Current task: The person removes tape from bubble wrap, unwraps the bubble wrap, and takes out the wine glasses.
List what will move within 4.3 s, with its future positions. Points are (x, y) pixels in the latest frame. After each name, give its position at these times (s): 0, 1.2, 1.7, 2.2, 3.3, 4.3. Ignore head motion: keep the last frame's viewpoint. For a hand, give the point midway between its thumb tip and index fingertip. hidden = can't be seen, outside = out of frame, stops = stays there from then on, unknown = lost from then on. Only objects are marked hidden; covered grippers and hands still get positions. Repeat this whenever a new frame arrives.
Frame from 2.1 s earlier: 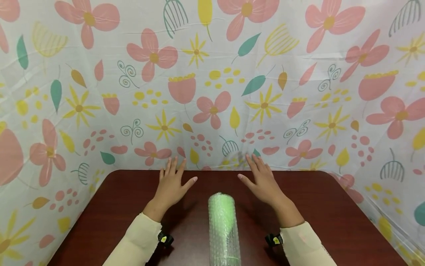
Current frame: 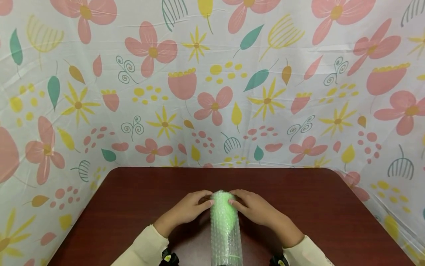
bubble-wrapped green wine glass: (226, 228) (224, 219) (224, 211) (222, 203) (216, 198) (216, 200)
left hand: (221, 197) (222, 187) (222, 179) (219, 171) stops
right hand: (235, 198) (235, 186) (234, 179) (236, 173) (239, 172) (240, 176)

